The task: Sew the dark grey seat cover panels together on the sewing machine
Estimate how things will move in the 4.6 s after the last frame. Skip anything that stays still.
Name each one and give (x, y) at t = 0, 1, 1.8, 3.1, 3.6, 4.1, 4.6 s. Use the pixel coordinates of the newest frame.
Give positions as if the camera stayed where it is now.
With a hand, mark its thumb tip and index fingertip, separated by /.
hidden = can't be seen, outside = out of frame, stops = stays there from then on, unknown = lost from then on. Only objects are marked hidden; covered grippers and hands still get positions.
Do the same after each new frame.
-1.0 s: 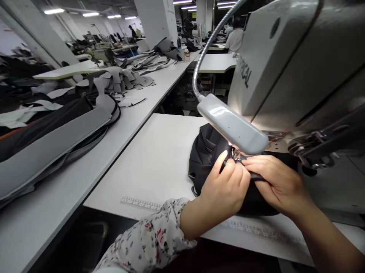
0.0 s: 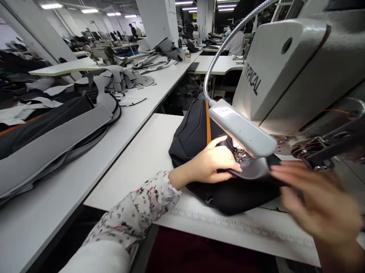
dark grey seat cover with orange stripe: (211, 148) (207, 152) (212, 150) (202, 163) (202, 162) (205, 163) (207, 162)
left hand: (233, 174)/(239, 173) (237, 172)/(243, 171) (244, 175)/(251, 166) (280, 225)/(242, 176) (287, 246)/(243, 186) (279, 242)/(246, 181) (263, 218)/(250, 179)

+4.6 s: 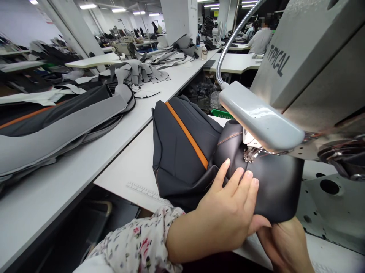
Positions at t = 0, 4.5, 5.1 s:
dark grey seat cover with orange stripe: (212, 158) (202, 162) (224, 180)
left hand: (270, 228)/(258, 182) (176, 185)/(177, 171) (230, 182)/(225, 161)
right hand: (259, 197)/(256, 182) (228, 201)/(231, 178) (237, 248)/(232, 212)

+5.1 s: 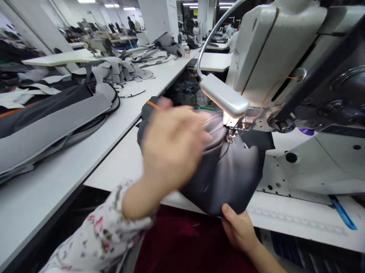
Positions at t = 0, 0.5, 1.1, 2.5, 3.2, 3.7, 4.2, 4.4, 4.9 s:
dark grey seat cover with orange stripe: (212, 159) (205, 142) (201, 145) (190, 138) (192, 145) (192, 149) (176, 162) (175, 163) (179, 158)
left hand: (213, 145)/(210, 135) (231, 183)/(227, 157) (241, 192)/(225, 162) (230, 159)/(225, 164) (224, 167)/(223, 169) (229, 188)/(231, 164) (240, 199)/(228, 162) (250, 196)/(230, 161) (259, 200)/(232, 158)

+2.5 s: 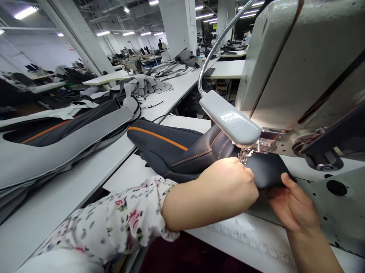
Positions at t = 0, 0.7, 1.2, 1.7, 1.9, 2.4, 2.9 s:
dark grey seat cover with orange stripe: (197, 153) (197, 164) (197, 167) (179, 181) (178, 183) (182, 177) (187, 166)
left hand: (242, 186)/(236, 191) (233, 195)/(232, 197) (239, 223)/(243, 191) (254, 245)/(240, 188) (268, 245)/(241, 188) (283, 257)/(245, 185) (265, 228)/(245, 172)
right hand: (280, 170)/(272, 164) (245, 266)/(234, 238) unknown

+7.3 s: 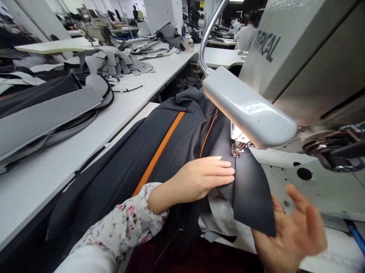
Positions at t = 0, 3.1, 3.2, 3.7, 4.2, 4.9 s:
dark grey seat cover with orange stripe: (168, 155) (181, 91) stops
dark seat cover with light grey backing and orange stripe: (43, 108) hidden hidden hidden hidden (147, 192)

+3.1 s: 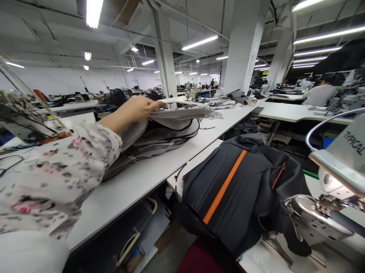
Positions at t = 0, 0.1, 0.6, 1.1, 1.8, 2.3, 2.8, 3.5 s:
dark seat cover with light grey backing and orange stripe: (154, 121) (147, 136) (210, 218) (265, 232) (254, 197) (257, 193) (254, 194) (252, 194)
left hand: (165, 109)/(156, 117) (182, 138)/(174, 137) (251, 259)/(234, 263) outside (332, 231)/(331, 225) (322, 226)/(329, 222) (331, 232)/(331, 221) (330, 227)/(335, 222)

